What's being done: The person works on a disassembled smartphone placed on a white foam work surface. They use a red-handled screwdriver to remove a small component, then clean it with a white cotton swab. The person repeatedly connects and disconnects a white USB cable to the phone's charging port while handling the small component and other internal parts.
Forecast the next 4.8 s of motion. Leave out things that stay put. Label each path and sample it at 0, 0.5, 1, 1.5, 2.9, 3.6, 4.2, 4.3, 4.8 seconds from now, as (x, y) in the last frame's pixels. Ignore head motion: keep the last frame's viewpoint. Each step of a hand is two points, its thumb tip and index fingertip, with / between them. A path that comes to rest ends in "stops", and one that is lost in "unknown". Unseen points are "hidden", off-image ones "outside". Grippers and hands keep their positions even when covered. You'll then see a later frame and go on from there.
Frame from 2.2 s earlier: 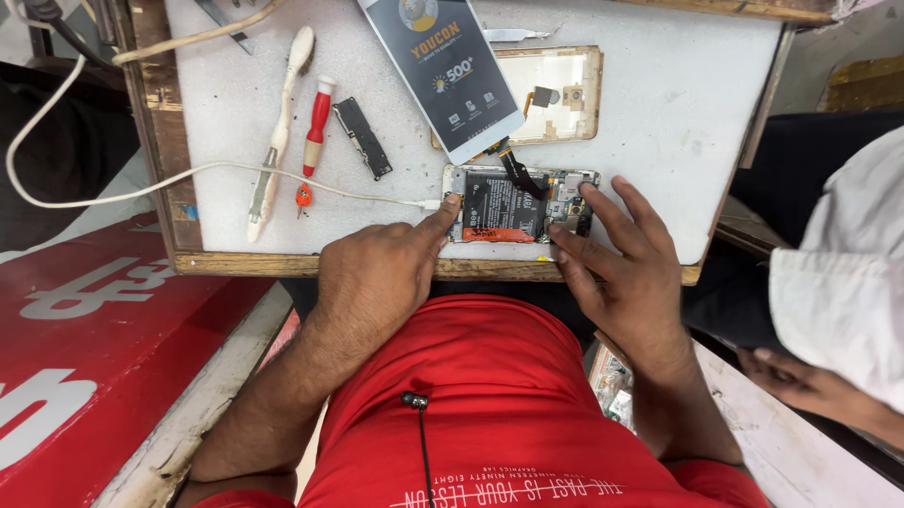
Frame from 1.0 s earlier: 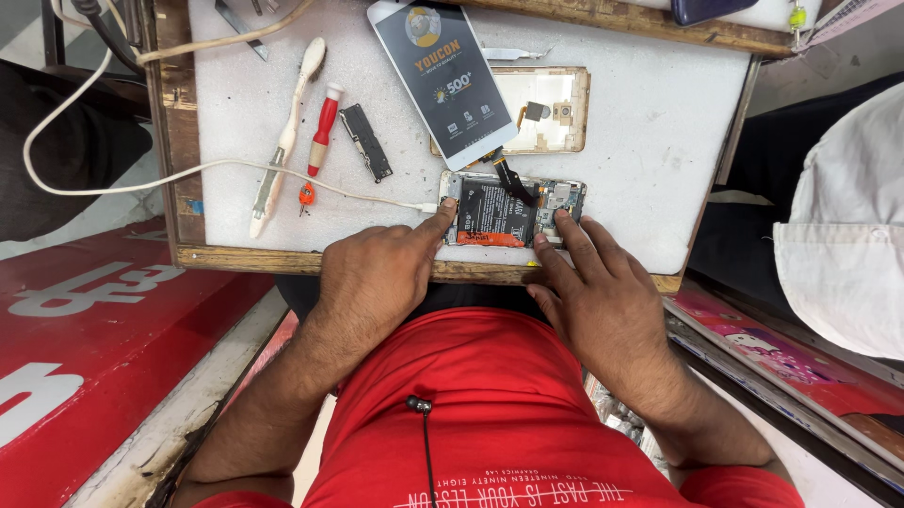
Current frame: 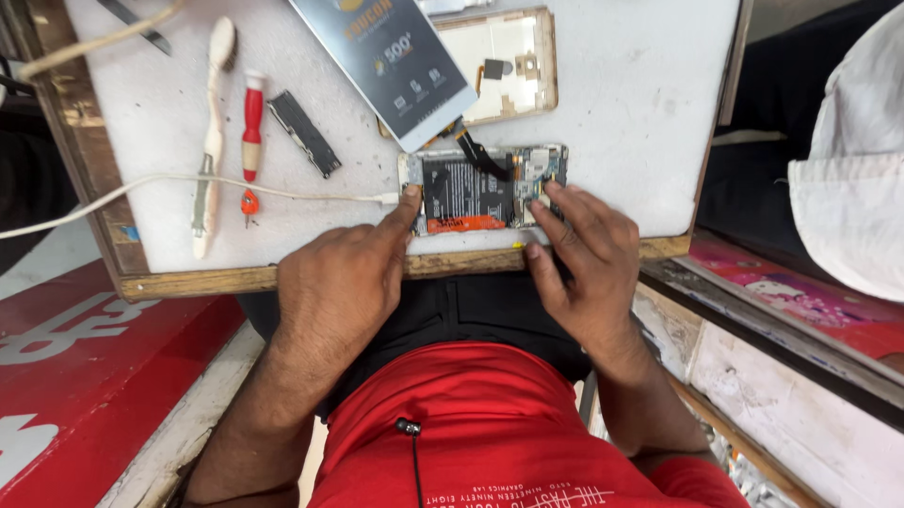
right hand: (533, 242)/(536, 204) (528, 237)/(523, 204) (524, 252)/(511, 241) (537, 236)/(535, 210) (547, 225)/(556, 205) (519, 275)/(540, 219) (522, 271)/(540, 224) (514, 270)/(536, 220) (497, 268)/(525, 215)

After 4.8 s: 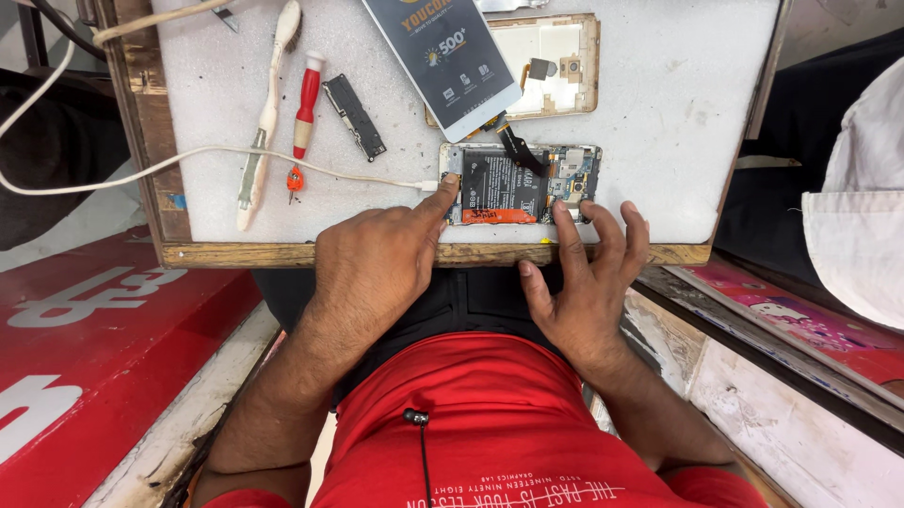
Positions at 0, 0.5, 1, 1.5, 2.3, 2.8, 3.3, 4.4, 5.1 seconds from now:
left hand: (441, 229)/(451, 178) (439, 230)/(449, 177) (440, 228)/(447, 177) (440, 226)/(448, 172) (436, 233)/(450, 180) (432, 238)/(450, 183) (433, 207)/(432, 177) (455, 196)/(421, 157) (453, 197)/(426, 160)
right hand: (523, 259)/(557, 209) (543, 265)/(569, 225) (512, 322)/(516, 243) (453, 341)/(430, 265) (441, 339)/(428, 256) (426, 314)/(429, 235) (430, 304)/(445, 242) (443, 290)/(453, 259) (448, 288)/(450, 257)

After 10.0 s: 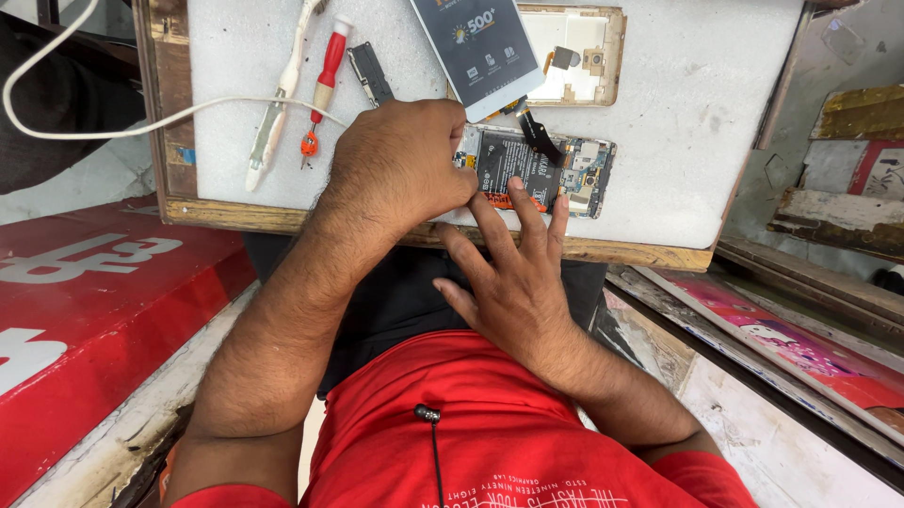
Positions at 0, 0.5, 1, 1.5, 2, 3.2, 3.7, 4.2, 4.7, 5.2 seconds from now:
white USB cable: (171, 119) (166, 118) (169, 125) (170, 124) (175, 127) (172, 118) (178, 114) (168, 108) (160, 155) (160, 155)
left hand: (461, 181)/(446, 153) (464, 178)/(449, 144) (464, 179)/(448, 144) (465, 176)/(450, 146) (458, 165)/(448, 143) (448, 182)/(445, 153) (441, 216)/(448, 187) (445, 195)/(450, 173) (437, 189)/(437, 158) (458, 210)/(458, 135)
right hand: (441, 286)/(444, 234) (651, 171)/(659, 155) (780, 109)/(775, 118) (534, 234)/(517, 216) (485, 224)/(476, 188) (478, 204)/(484, 196) (591, 209)/(586, 186) (568, 211)/(574, 197) (681, 235)/(658, 170) (684, 227)/(661, 159)

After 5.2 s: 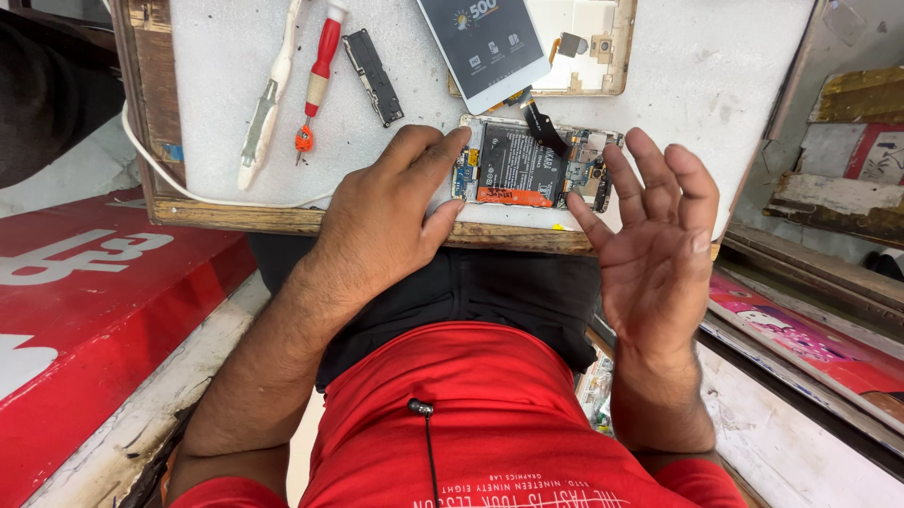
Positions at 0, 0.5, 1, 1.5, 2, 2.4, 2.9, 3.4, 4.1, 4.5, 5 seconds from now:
small blue circuit board: (463, 174) (463, 174) (463, 174) (463, 174) (460, 180) (460, 177) (454, 170) (492, 217) (511, 237) stops
left hand: (459, 210)/(459, 132) (459, 210)/(461, 133) (457, 212)/(460, 142) (455, 207)/(459, 142) (458, 209)/(459, 142) (458, 212)/(455, 139) (451, 205)/(451, 133) (497, 250)/(482, 189) (492, 262)/(473, 238) (494, 270)/(474, 244) (496, 274)/(475, 248)
right hand: (701, 236)/(675, 160) (597, 219)/(585, 202) (471, 189)/(475, 164) (472, 179)/(475, 161) (474, 176)/(474, 156) (479, 177)/(478, 161) (481, 191)/(481, 163) (509, 225)/(501, 225) (550, 235)/(525, 248) (549, 236)/(529, 237) (546, 239)/(530, 224)

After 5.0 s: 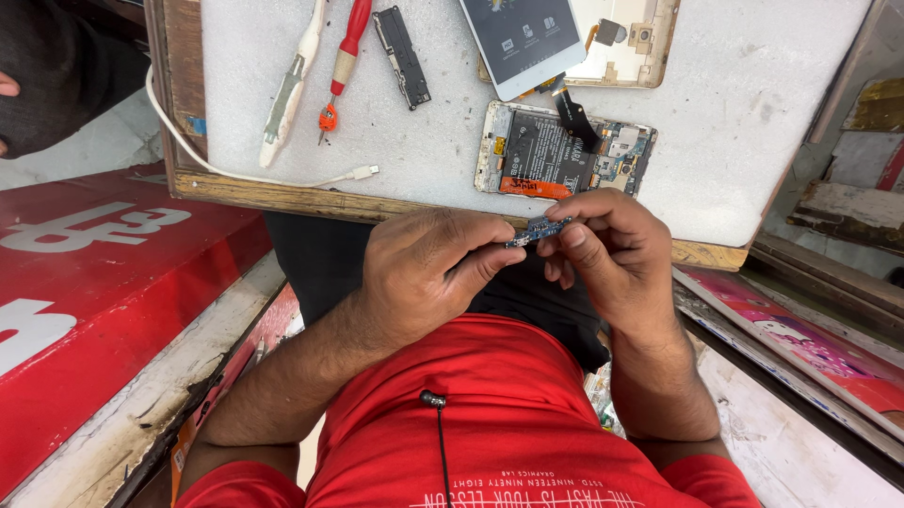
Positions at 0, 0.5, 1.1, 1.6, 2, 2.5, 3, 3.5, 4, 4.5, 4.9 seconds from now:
white USB cable: (169, 124) (169, 124) (169, 124) (166, 116) (166, 104) (164, 102) (160, 95) (166, 98) (165, 101) (154, 105) (153, 106)
small blue circuit board: (537, 231) (472, 184) (399, 131) stops
left hand: (521, 263)/(501, 235) (473, 206)/(464, 191) (373, 154)/(361, 111) (384, 180)/(379, 156) (449, 189)/(457, 164) (462, 195)/(478, 161) (449, 196)/(491, 156) (446, 194)/(496, 160) (450, 189)/(494, 158) (459, 195)/(481, 159) (459, 183)/(464, 150)
right hand: (573, 231)/(557, 215) (539, 229)/(536, 219) (491, 223)/(504, 168) (500, 217)/(501, 172) (505, 210)/(503, 167) (521, 206)/(507, 175) (539, 221)/(526, 195) (600, 215)/(595, 190) (549, 207)/(540, 177) (516, 202)/(507, 175) (513, 195)/(503, 168)

